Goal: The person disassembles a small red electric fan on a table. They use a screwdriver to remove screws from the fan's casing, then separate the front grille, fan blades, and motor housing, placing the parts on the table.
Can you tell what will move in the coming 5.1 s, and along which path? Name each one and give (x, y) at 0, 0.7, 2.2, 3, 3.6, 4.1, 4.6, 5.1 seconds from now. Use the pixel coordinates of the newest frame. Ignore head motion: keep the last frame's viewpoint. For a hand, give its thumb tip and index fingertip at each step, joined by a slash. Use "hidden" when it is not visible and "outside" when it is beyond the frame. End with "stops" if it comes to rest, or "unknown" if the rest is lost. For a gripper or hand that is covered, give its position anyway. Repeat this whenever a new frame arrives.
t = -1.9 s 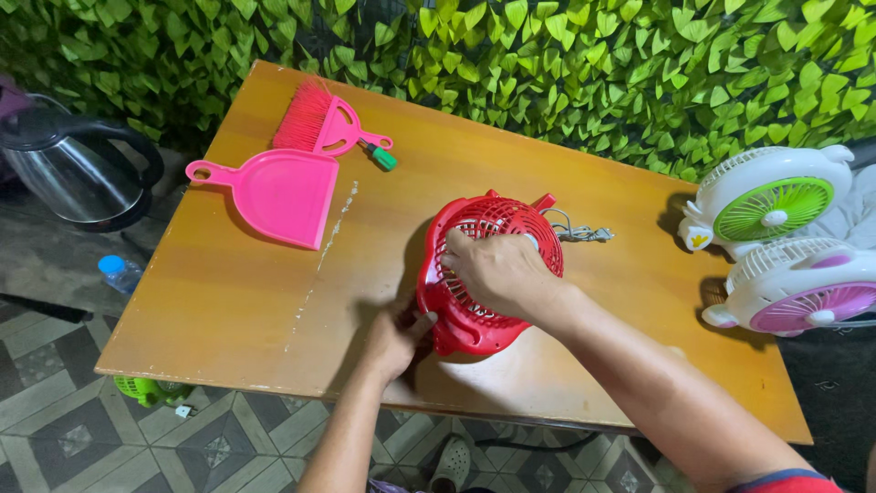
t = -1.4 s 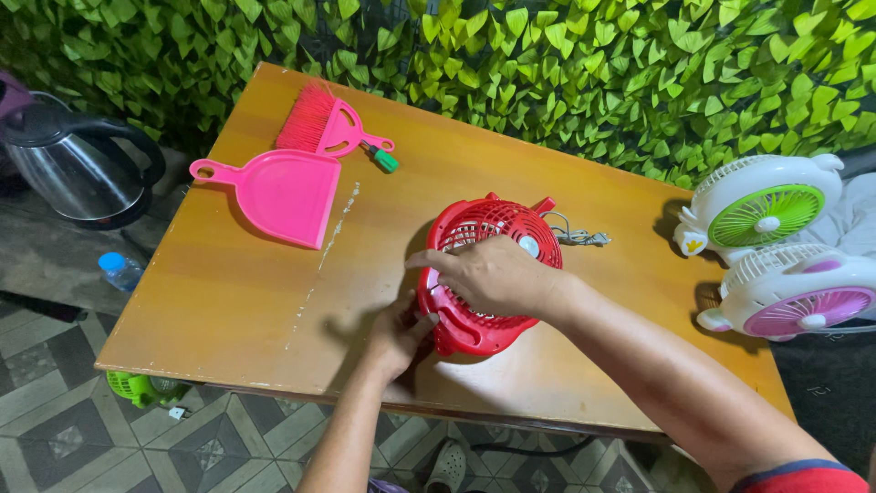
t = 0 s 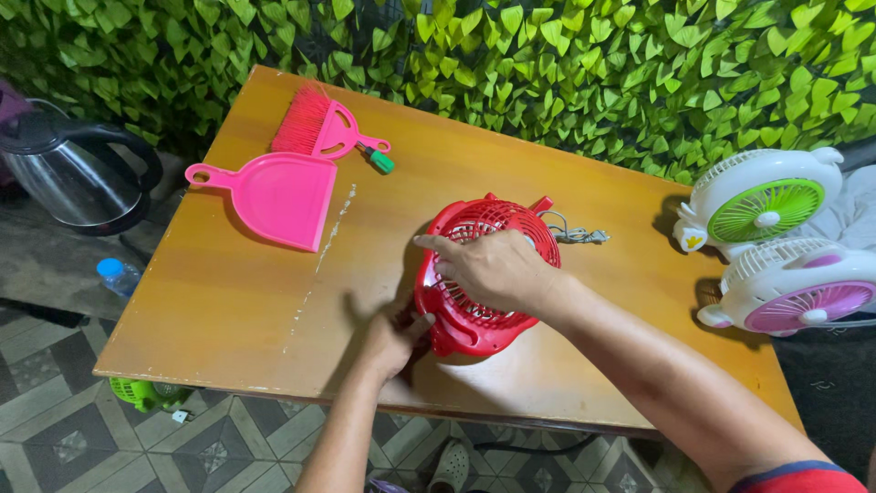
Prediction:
yellow and black screwdriver: (445, 277) (445, 276) (449, 273) (449, 277) (447, 280) (450, 277) (472, 270) (573, 331)
left hand: (431, 319)/(427, 314) (433, 316)/(429, 316) (430, 317)/(428, 302) (430, 319)/(429, 297) (429, 318)/(426, 311) (433, 319)/(402, 272) (439, 323)/(426, 296) (501, 373)/(500, 347)
right hand: (450, 268)/(427, 241) (437, 285)/(404, 246) (456, 280)/(425, 254) (447, 287)/(430, 263) (457, 280)/(410, 254) (455, 278)/(451, 270) (474, 267)/(474, 262) (584, 325)/(584, 326)

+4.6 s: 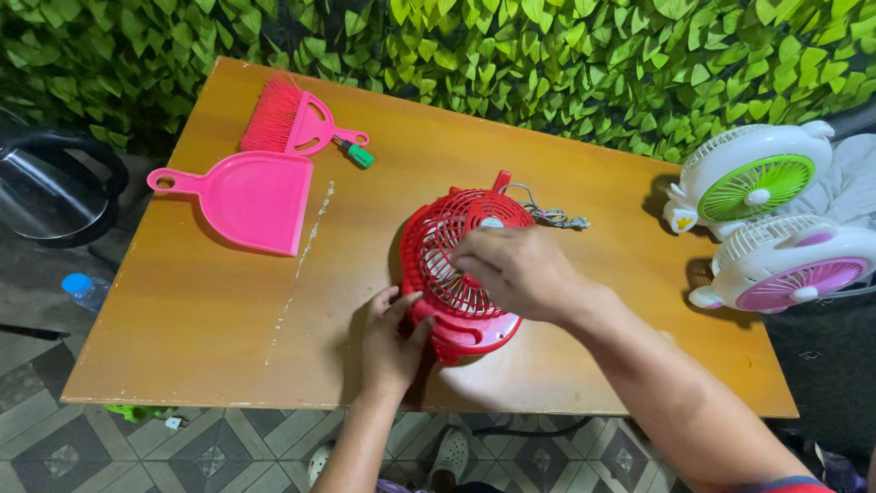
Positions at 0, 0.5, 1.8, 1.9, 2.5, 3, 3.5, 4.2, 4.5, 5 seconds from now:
yellow and black screwdriver: (463, 268) (567, 322) (559, 332) (562, 332) (558, 335) (555, 334) (557, 331) (549, 338) (555, 333) (558, 331)
left hand: (431, 319)/(416, 293) (497, 366)/(494, 340) (497, 365)/(499, 339) (497, 365)/(500, 339) (494, 361)/(496, 341) (495, 361)/(497, 339) (546, 330)/(550, 319) (557, 346)/(550, 334) stops
right hand: (464, 265)/(464, 259) (578, 315)/(578, 315) (567, 332)/(570, 328) (568, 330)/(572, 326) (567, 346)/(540, 316) (565, 347)/(526, 311) (545, 344)/(536, 285) (555, 342)/(563, 331) (565, 341)/(561, 322) (563, 329)/(554, 309)

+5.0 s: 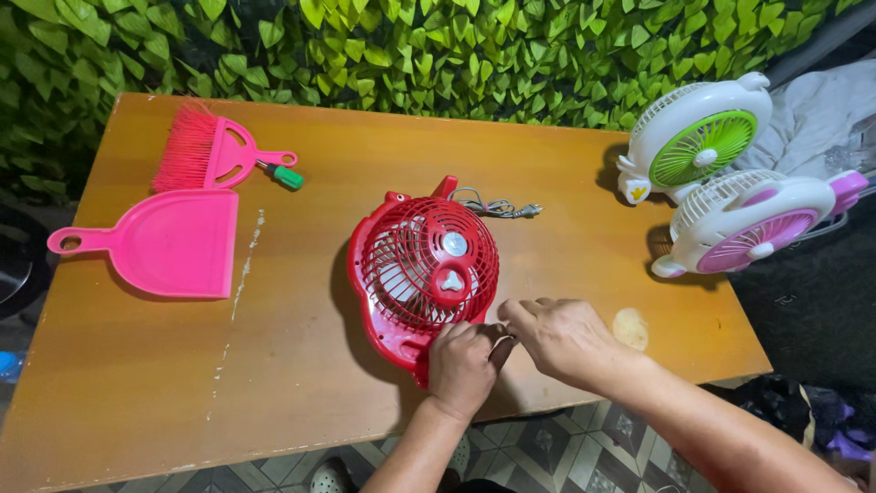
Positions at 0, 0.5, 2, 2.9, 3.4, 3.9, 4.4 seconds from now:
left hand: (512, 341)/(501, 335) (455, 350)/(459, 321) (457, 352)/(458, 316) (455, 352)/(460, 317) (457, 350)/(460, 318) (453, 349)/(457, 318) (450, 352)/(458, 315)
right hand: (513, 332)/(501, 311) (503, 334)/(459, 297) (502, 339)/(495, 319) (501, 339)/(473, 310) (507, 343)/(476, 312) (508, 341)/(477, 313) (519, 339)/(498, 321)

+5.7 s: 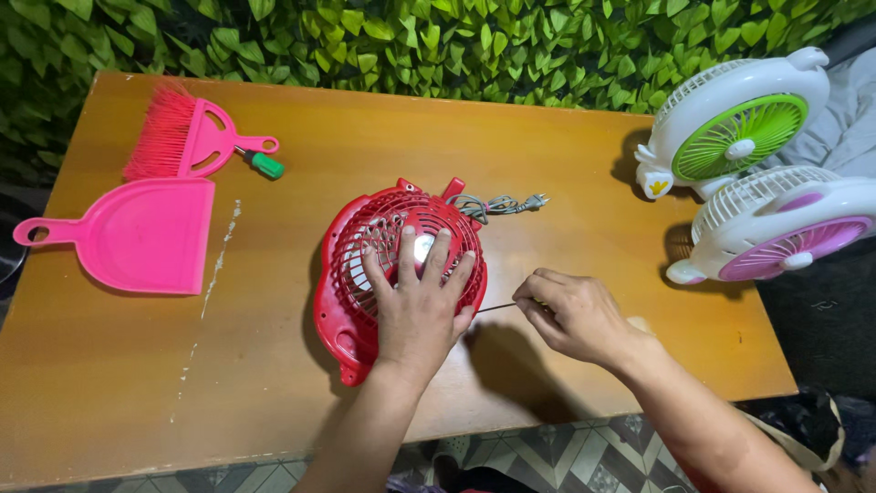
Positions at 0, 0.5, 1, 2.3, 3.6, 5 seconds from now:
yellow and black screwdriver: (521, 303) (505, 301) (501, 308) (501, 306) (494, 299) (496, 307)
right hand: (524, 305)/(524, 300) (506, 306)/(509, 301) (504, 313)/(509, 308) (502, 310)/(483, 292) (487, 304)/(486, 287) (495, 315)/(490, 297)

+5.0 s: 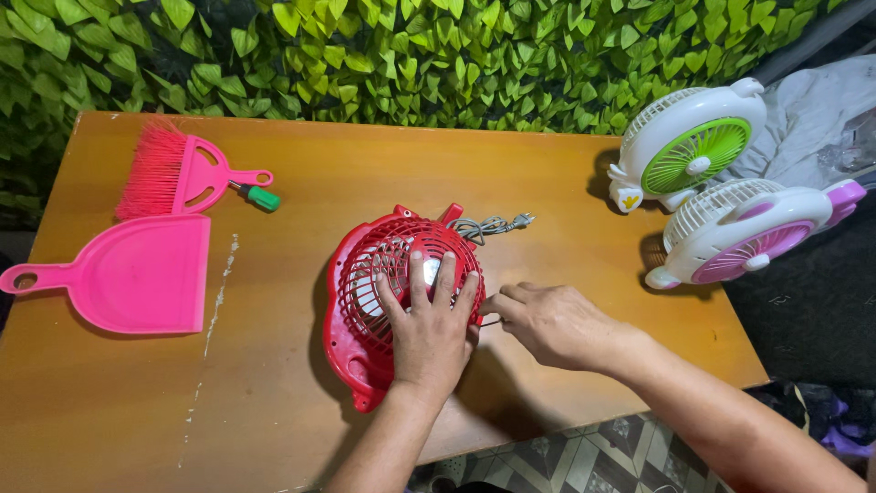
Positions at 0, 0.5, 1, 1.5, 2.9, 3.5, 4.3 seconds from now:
yellow and black screwdriver: (506, 320) (504, 317) (504, 317) (556, 298) (534, 300) (521, 303) (519, 307)
left hand: (465, 334)/(471, 276) (469, 332)/(472, 275) (465, 333)/(470, 276) (462, 346)/(471, 296) (465, 318)/(459, 245) stops
right hand: (506, 328)/(500, 311) (508, 328)/(497, 309) (499, 336)/(492, 309) (562, 297)/(560, 292) (534, 305)/(540, 299) (516, 302)/(526, 293) (515, 315)/(493, 290)

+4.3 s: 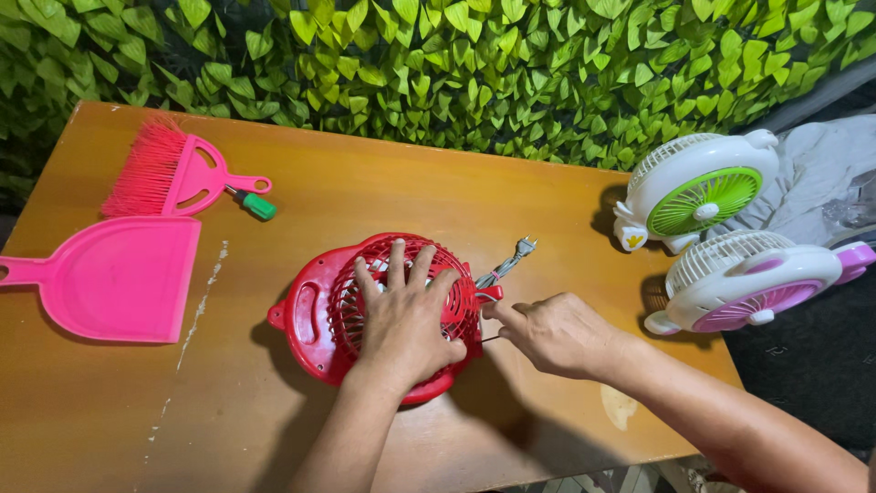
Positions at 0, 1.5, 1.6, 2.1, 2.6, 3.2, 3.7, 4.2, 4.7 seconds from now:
left hand: (453, 354)/(451, 268) (463, 343)/(474, 290) (463, 342)/(473, 291) (462, 345)/(476, 288) (463, 347)/(475, 290) (462, 345)/(476, 291) (462, 346)/(473, 292) stops
right hand: (506, 342)/(486, 314) (517, 332)/(506, 323) (511, 329)/(499, 318) (518, 347)/(504, 337) (519, 322)/(514, 311) (512, 344)/(515, 338) (511, 331)/(517, 320) (522, 335)/(515, 325) (516, 346)/(521, 340)

